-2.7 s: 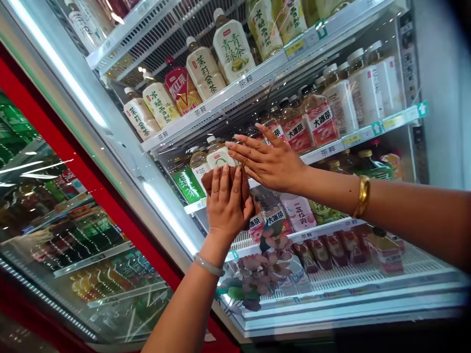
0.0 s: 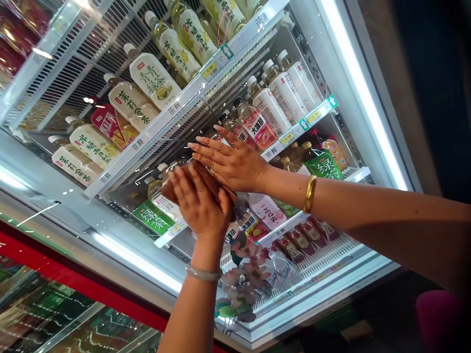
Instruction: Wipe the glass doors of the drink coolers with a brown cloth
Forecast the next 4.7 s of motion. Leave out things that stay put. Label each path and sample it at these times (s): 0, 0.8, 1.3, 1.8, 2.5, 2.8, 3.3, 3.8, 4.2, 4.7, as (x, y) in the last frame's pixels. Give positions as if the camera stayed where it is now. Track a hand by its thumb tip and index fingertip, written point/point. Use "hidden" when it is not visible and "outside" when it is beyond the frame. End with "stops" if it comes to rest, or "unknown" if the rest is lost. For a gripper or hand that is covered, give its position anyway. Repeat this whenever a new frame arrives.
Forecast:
brown cloth: (199, 188) (202, 179) (233, 179) (248, 168) (266, 161) (280, 141) (303, 138) (306, 125) (325, 117) (335, 106)
left hand: (219, 190)/(187, 168) (225, 182)/(196, 160) (256, 180)/(235, 157) (265, 172)/(242, 148) (281, 169)/(282, 138) (294, 151)/(282, 117) (314, 154)/(309, 114) (323, 144)/(325, 101) (329, 135)/(331, 91) (333, 126)/(355, 75)
right hand: (214, 170)/(190, 158) (238, 170)/(212, 159) (265, 160)/(245, 148) (267, 154)/(249, 140) (291, 143)/(273, 134) (295, 138)/(279, 129) (309, 105)/(294, 86) (312, 112)/(297, 90) (319, 106)/(303, 83) (331, 86)/(323, 51)

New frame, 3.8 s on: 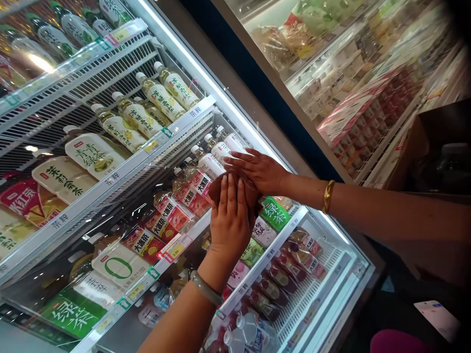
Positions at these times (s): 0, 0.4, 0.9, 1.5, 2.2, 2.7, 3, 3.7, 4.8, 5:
brown cloth: (234, 194) (247, 187) (252, 180) (239, 163) (252, 150) (266, 156) (267, 167) (278, 174) (290, 187) (283, 216)
left hand: (253, 206)/(240, 179) (257, 198)/(244, 172) (257, 191)/(255, 162) (255, 185)/(246, 157) (267, 166)/(260, 138) (274, 176)/(269, 150) (274, 188)/(273, 164) (282, 187)/(280, 162) (274, 236)/(253, 221) (273, 238)/(257, 220)
right hand: (242, 180)/(222, 168) (246, 174)/(227, 162) (250, 161)/(237, 142) (259, 161)/(243, 150) (270, 136)/(260, 118) (271, 137)/(260, 118) (271, 136)/(261, 119) (281, 154)/(268, 139) (297, 190)/(286, 168) (290, 220)/(274, 201)

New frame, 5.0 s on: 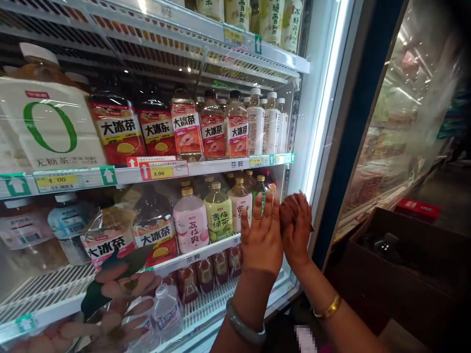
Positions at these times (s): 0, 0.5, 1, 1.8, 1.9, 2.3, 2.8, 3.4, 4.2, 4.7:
brown cloth: (293, 211) (283, 219) (291, 218) (252, 237) (266, 231) (228, 248) (178, 267) (161, 268) (96, 274) (44, 301)
left hand: (273, 224)/(277, 198) (262, 223)/(265, 195) (247, 227)/(252, 200) (229, 241)/(232, 212) (224, 242)/(226, 213) (204, 255)/(204, 223) (162, 274)/(159, 239) (127, 292)/(129, 251) (51, 328)/(58, 280) outside
right hand: (293, 218)/(297, 193) (288, 218)/(296, 192) (289, 223)/(297, 195) (250, 245)/(259, 216) (261, 238)/(273, 211) (228, 255)/(233, 226) (182, 278)/(172, 257) (148, 302)/(143, 271) (97, 303)/(67, 269) (40, 330)/outside

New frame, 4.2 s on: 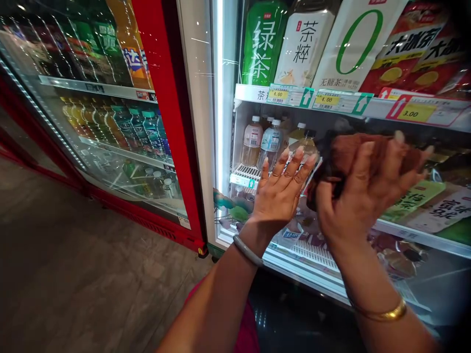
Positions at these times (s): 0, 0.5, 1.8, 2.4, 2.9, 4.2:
brown cloth: (357, 169) (330, 167) (278, 210) (335, 204) (383, 190) outside
left hand: (299, 186)/(309, 161) (276, 178)/(283, 153) (252, 191)/(247, 171) (278, 198)/(288, 175) (293, 185)/(309, 156) (385, 197)/(439, 164)
right hand: (323, 189)/(359, 154) (299, 183)/(324, 148) (269, 214)/(271, 197) (314, 211)/(336, 188) (350, 204)/(392, 175) outside

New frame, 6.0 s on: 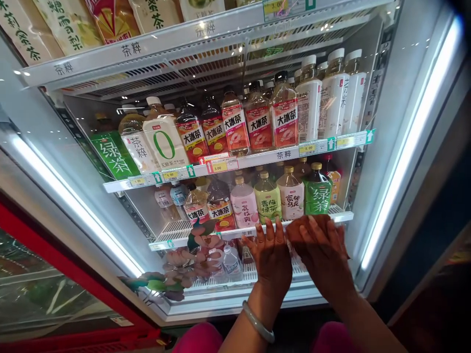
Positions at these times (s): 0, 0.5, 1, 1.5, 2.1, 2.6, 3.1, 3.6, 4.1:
brown cloth: (311, 234) (324, 239) (336, 245) (359, 241) (395, 230) (396, 222) (392, 208) (383, 184) (346, 183)
left hand: (279, 242)/(278, 222) (293, 243)/(294, 222) (297, 241)/(301, 221) (331, 240)/(329, 216) (346, 240)/(353, 216) (357, 229)/(364, 206) (347, 213)/(353, 186) (322, 185)/(331, 154) (299, 179)/(300, 147)
right hand: (302, 242)/(306, 223) (318, 243)/(323, 222) (329, 246)/(335, 227) (351, 244)/(362, 224) (383, 234)/(404, 214) (388, 227)/(399, 204) (382, 211)/(400, 189) (375, 190)/(388, 163) (340, 192)/(346, 167)

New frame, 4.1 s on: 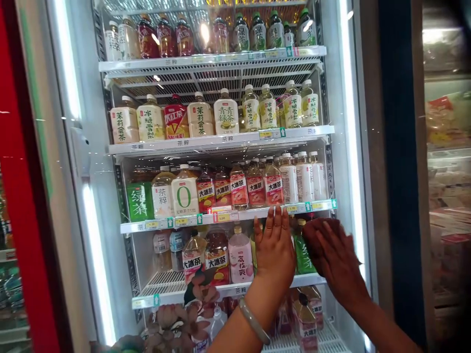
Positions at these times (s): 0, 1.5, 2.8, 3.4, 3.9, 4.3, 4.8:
brown cloth: (320, 240) (220, 220) (171, 215) (136, 197) (123, 195) (115, 212) (111, 183)
left hand: (286, 234)/(285, 209) (205, 234)/(208, 213) (147, 238)/(139, 216) (125, 236)/(111, 214) (111, 238)/(102, 215) (98, 228)/(94, 201) (102, 191)/(97, 165)
right hand: (319, 248)/(316, 228) (224, 238)/(206, 224) (174, 237)/(151, 216) (142, 226)/(116, 203) (126, 221)/(104, 198) (121, 237)/(90, 214) (120, 205)/(88, 178)

